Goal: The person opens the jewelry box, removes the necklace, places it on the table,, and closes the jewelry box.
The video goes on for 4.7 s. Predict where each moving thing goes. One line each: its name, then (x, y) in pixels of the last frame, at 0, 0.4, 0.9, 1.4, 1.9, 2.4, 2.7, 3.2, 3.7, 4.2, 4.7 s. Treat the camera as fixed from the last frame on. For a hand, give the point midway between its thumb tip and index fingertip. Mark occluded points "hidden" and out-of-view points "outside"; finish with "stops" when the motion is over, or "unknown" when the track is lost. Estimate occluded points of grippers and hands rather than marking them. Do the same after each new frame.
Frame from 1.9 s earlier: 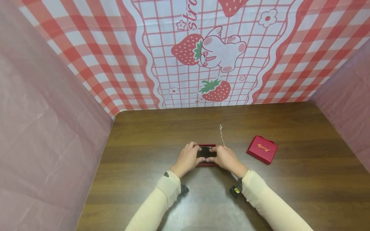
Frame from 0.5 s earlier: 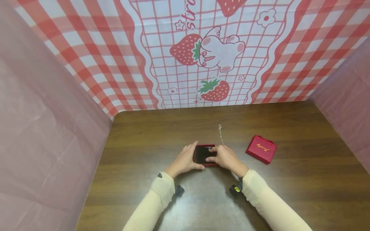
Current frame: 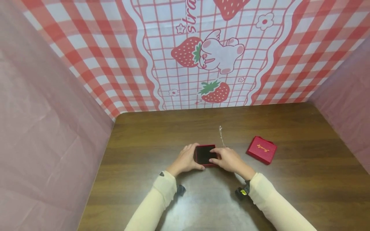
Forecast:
red jewelry box lid with gold lettering: (262, 150) (262, 150) (262, 150) (262, 150) (262, 150) (262, 150) (263, 146) (261, 147) (257, 150) (255, 150) (254, 148)
right hand: (213, 156) (217, 152) (224, 149) (231, 146) (239, 145) (246, 145) (251, 145) (254, 146) stops

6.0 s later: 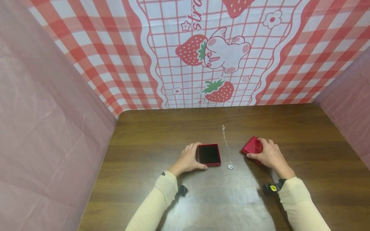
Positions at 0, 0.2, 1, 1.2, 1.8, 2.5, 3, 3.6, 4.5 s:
red jewelry box lid with gold lettering: (254, 148) (254, 148) (252, 149) (251, 150) (250, 151) (248, 148) (246, 147) (246, 150) (243, 145)
right hand: (255, 147) (255, 147) (253, 148) (253, 148) (252, 149) (250, 147) (248, 145) (248, 148) (244, 144)

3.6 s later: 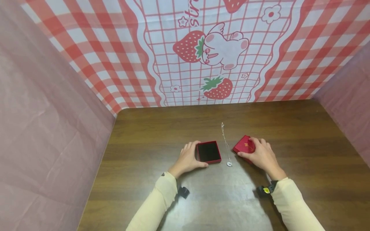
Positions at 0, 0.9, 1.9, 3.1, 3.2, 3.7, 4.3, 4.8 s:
red jewelry box lid with gold lettering: (245, 147) (242, 143) (226, 143) (212, 150) (212, 150) (209, 150) stops
right hand: (247, 145) (243, 142) (226, 143) (212, 151) (211, 151) (209, 152) (208, 153) (214, 153)

